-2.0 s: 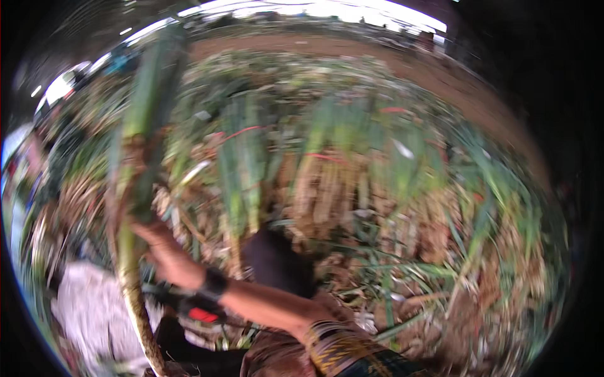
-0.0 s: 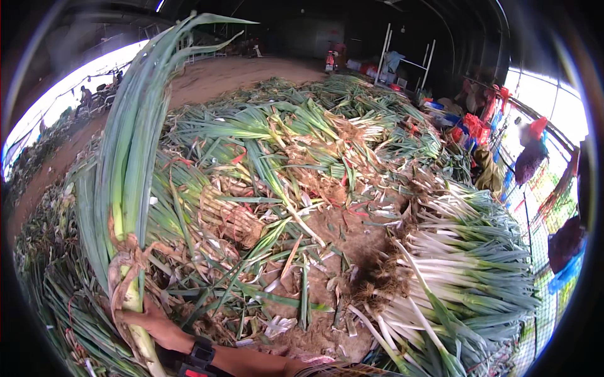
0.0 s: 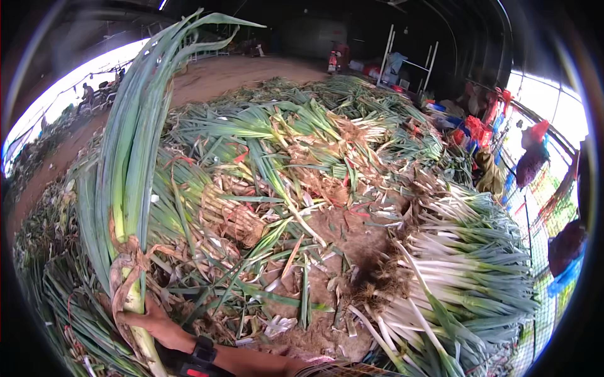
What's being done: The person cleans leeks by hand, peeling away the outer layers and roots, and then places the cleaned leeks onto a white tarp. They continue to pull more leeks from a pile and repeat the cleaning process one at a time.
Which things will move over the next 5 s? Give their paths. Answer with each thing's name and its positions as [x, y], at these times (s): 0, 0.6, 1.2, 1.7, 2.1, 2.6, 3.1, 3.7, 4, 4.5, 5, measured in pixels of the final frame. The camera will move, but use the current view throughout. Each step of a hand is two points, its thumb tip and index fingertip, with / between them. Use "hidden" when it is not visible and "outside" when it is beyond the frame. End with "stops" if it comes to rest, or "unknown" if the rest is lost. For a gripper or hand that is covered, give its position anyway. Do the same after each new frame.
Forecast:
large leek with white stalk: [129, 236] [110, 306] [129, 340] [181, 280] [203, 334] [159, 273] [99, 350] [91, 365] outside [122, 349] [128, 337]
left hand: [162, 376]/[142, 362] [144, 367]/[130, 355] [141, 355]/[134, 350] [136, 343]/[138, 343] [106, 376]/outside unknown
right hand: [128, 306]/[124, 288] [131, 359]/[123, 341] [127, 361]/[114, 336] [150, 316]/[147, 303] [177, 357]/[179, 343] [158, 240]/[154, 239] [92, 318]/[90, 313] [81, 367]/[58, 323] [95, 362]/[87, 349] [109, 331]/[99, 317] [110, 290]/[104, 293]

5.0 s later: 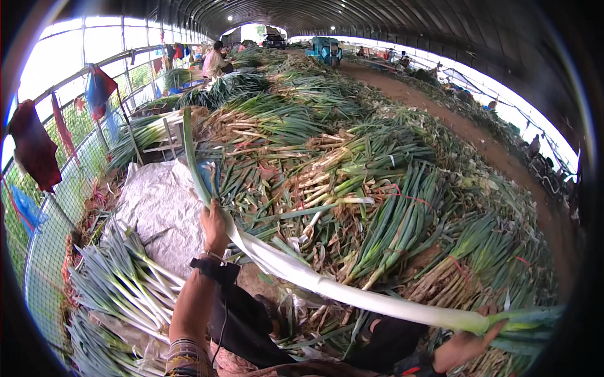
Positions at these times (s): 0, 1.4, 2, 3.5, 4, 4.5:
large leek with white stalk: [458, 320] [441, 311] [473, 331] [501, 348] [498, 356] [421, 265]
peeled green leek leaf: [210, 203] [267, 228] stops
peeled green leek leaf: hidden hidden [336, 212] [303, 234] stops
left hand: [214, 199]/[218, 204] [423, 326]/[440, 298] [356, 248]/[360, 243] [332, 291]/[337, 263] [254, 258]/[265, 239] [451, 261]/[448, 228]
right hand: [505, 321]/[500, 310] [491, 330]/[490, 293] [502, 325]/[509, 309] [524, 356]/[537, 325] [525, 347]/[539, 327] [445, 265]/[447, 242]

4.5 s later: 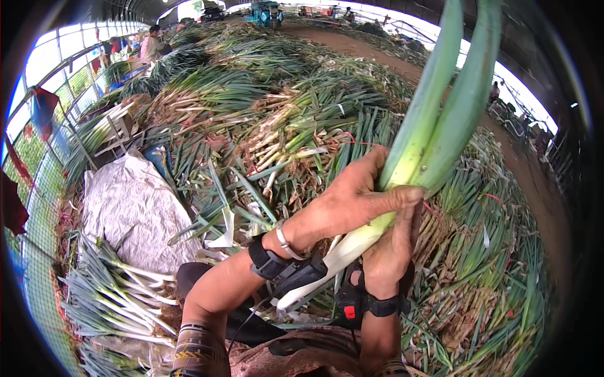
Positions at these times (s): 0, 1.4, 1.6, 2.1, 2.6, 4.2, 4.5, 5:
large leek with white stalk: [385, 209] [277, 194] [280, 199] [292, 208] [358, 234] [464, 265] [464, 275] [469, 297]
left hand: [418, 201]/[409, 165] [278, 174]/[276, 142] [281, 174]/[276, 145] [301, 186]/[294, 154] [370, 213]/[371, 191] [242, 236]/[235, 212] [357, 270]/[350, 235] [270, 234]/[267, 233]
right hand: [413, 206]/[411, 181] [288, 210]/[303, 182] [290, 201]/[305, 185] [378, 205]/[371, 206] [357, 230]/[361, 202] [512, 264]/[501, 264] [511, 271]/[499, 273] [514, 297]/[509, 294]

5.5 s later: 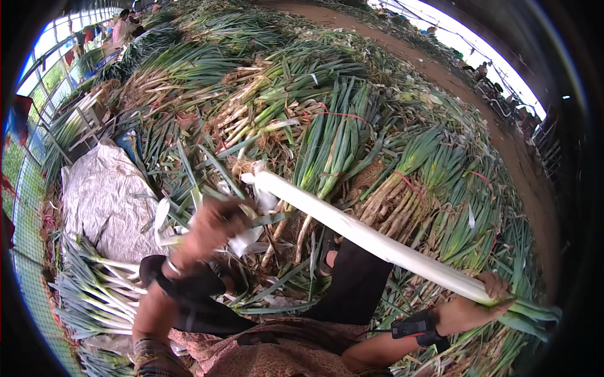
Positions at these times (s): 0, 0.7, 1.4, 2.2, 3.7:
large leek with white stalk: [467, 287] [458, 316] [456, 288] [452, 306] [443, 294]
left hand: [246, 221]/[250, 204] [289, 252]/[290, 239] [207, 222]/[210, 216] [259, 254]/[279, 223] [237, 267]/[248, 245]
right hand: [511, 300]/[503, 294] [507, 346]/[500, 337] [510, 286]/[502, 282] [523, 314]/[514, 303] [506, 289]/[510, 269]

